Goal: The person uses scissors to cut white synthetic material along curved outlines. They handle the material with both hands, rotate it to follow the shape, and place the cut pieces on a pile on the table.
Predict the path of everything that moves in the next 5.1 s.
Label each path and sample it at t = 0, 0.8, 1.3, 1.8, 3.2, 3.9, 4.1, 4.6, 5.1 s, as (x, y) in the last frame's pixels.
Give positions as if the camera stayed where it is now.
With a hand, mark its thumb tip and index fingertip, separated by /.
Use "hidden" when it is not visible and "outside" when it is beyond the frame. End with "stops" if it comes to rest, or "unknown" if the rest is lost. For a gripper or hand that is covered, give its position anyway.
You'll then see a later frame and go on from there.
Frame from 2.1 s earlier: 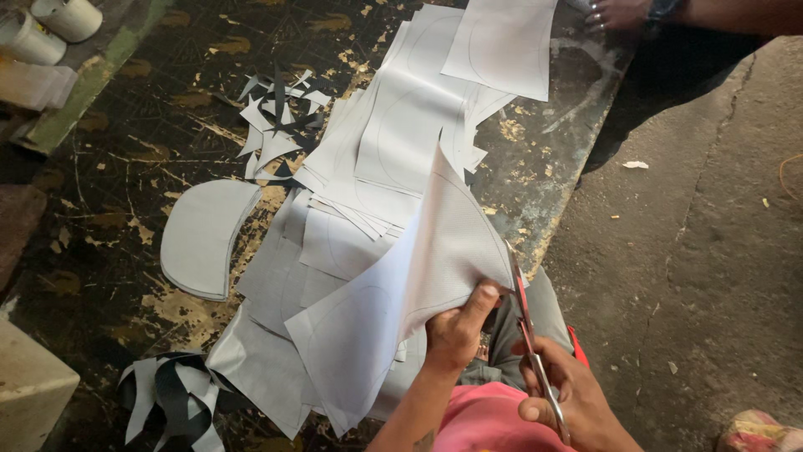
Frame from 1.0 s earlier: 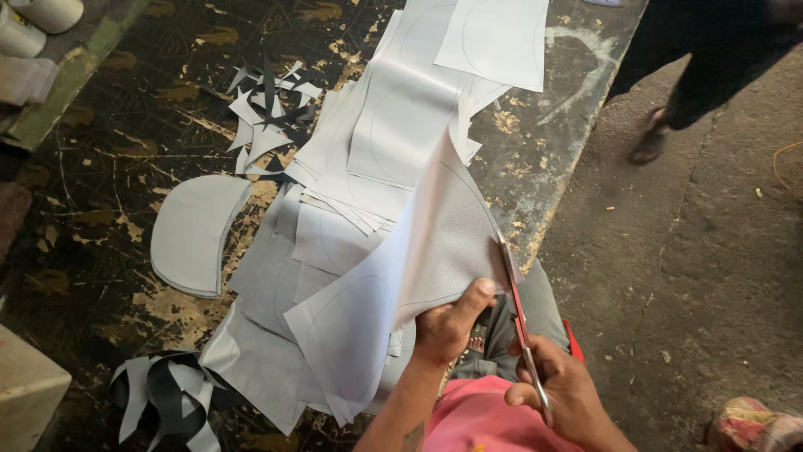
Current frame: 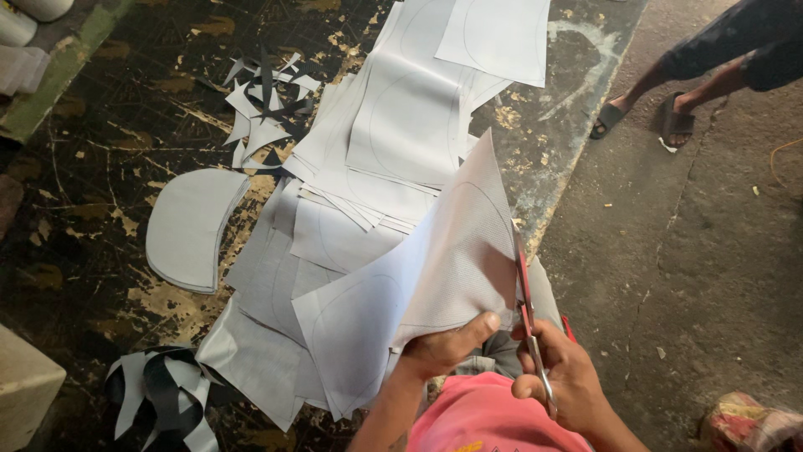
red and silver scissors: (528, 320) (521, 317) (521, 317) (518, 324) (524, 321) (520, 317) (517, 318) (507, 317) (524, 325)
white synthetic sheet with curved outline: (418, 274) (425, 280) (435, 291) (436, 295) (441, 270) (431, 260) (427, 260) (407, 252) (424, 256)
left hand: (492, 317)/(491, 298) (470, 327)/(473, 319) (468, 357)/(472, 341) (468, 363)/(468, 354) (404, 321)/(408, 300) (380, 311)/(383, 288) (370, 305)/(374, 273) (345, 299)/(353, 255) (376, 294)/(380, 251)
right hand: (508, 388)/(514, 340) (501, 390)/(511, 346) (518, 395)/(509, 339) (514, 400)/(508, 344) (526, 405)/(508, 337) (517, 403)/(504, 340) (513, 404)/(503, 342) (498, 397)/(501, 344) (527, 417)/(501, 333)

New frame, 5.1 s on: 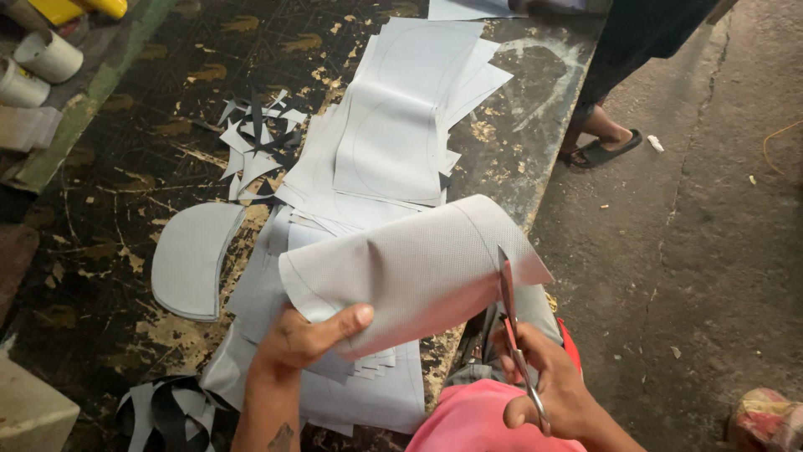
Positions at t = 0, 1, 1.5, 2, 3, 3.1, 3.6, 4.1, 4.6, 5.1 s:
red and silver scissors: (513, 333) (506, 319) (515, 321) (514, 319) (508, 331) (507, 329) (509, 328) (502, 328) (497, 334) (502, 342)
white synthetic sheet with curved outline: (408, 270) (395, 243) (411, 257) (408, 260) (394, 252) (392, 256) (415, 255) (412, 256) (407, 254) (441, 273)
left hand: (363, 308)/(367, 268) (350, 294)/(347, 252) (365, 313)/(368, 272) (362, 316)/(369, 263) (348, 276)/(354, 236) (355, 275)/(361, 233) (368, 290)/(377, 234) (358, 284)/(367, 224) (347, 283)/(354, 221) (385, 287)/(404, 248)
right hand: (517, 423)/(495, 343) (496, 400)/(498, 351) (514, 411)/(497, 342) (501, 406)/(502, 339) (503, 414)/(501, 350) (507, 420)/(498, 347) (514, 421)/(494, 342) (507, 414)/(495, 351) (504, 419)/(497, 359) (524, 439)/(490, 352)

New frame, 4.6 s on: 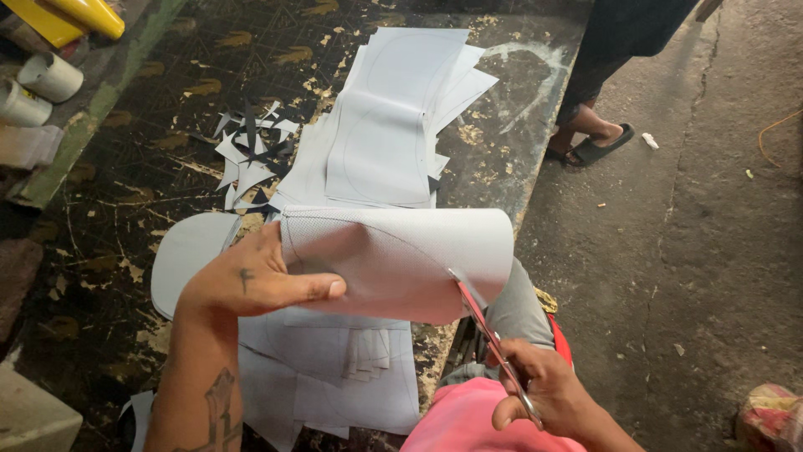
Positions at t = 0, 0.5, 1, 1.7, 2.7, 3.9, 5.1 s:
red and silver scissors: (492, 339) (495, 346) (491, 346) (493, 350) (490, 351) (491, 357) (422, 346)
white synthetic sheet with curved outline: (395, 261) (426, 279) (423, 279) (419, 268) (440, 293) (448, 333) (378, 362)
left hand: (336, 291)/(344, 231) (370, 294)/(390, 256) (365, 297)/(388, 253) (372, 285)/(372, 254) (396, 311)/(417, 274) (420, 334)/(464, 297) (349, 343)/(379, 312)
right hand: (500, 424)/(493, 364) (517, 442)/(485, 357) (506, 434)/(488, 362) (506, 436)/(500, 371) (510, 438)/(493, 370) (513, 444)/(486, 370) (434, 418)/(427, 369)

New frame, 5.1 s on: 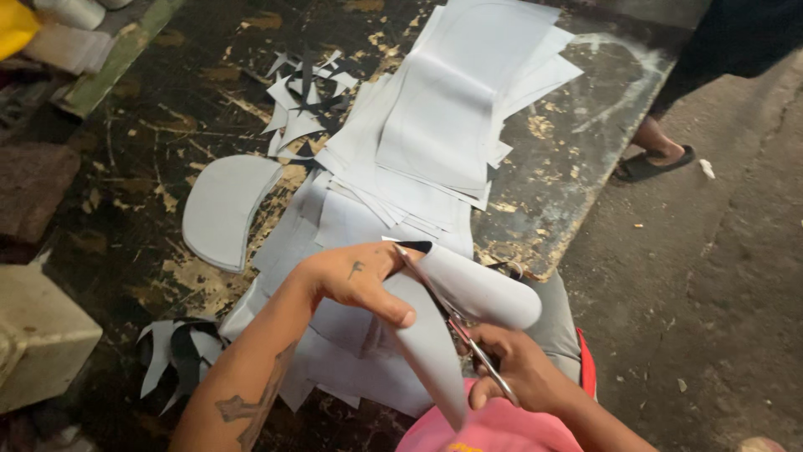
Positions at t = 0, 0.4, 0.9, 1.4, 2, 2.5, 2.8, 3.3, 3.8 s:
red and silver scissors: (462, 331) (460, 322) (476, 329) (484, 339) (496, 333) (497, 329) (511, 331) (529, 332) (529, 328)
white synthetic sheet with curved outline: (427, 342) (366, 288) (357, 297) (355, 256) (398, 261) (404, 260) (415, 254) (446, 264) (442, 273)
white synthetic sheet section: (479, 286) (458, 297) (458, 297) (458, 297) (458, 297) (458, 297) (458, 297) hidden hidden
left hand: (402, 318)/(431, 291) (348, 266)/(354, 251) (404, 310)/(404, 306) (421, 284)/(422, 273) (449, 291)/(458, 287) (453, 292)/(456, 292) (400, 271)/(411, 258) (438, 301)/(440, 281) (442, 309)/(444, 291)
right hand: (469, 405)/(461, 354) (462, 389)/(463, 348) (479, 385)/(476, 355) (499, 414)/(480, 362) (506, 409)/(490, 355) (495, 403)/(492, 358) (507, 407)/(507, 357) (531, 418)/(514, 348) (522, 412)/(514, 353)

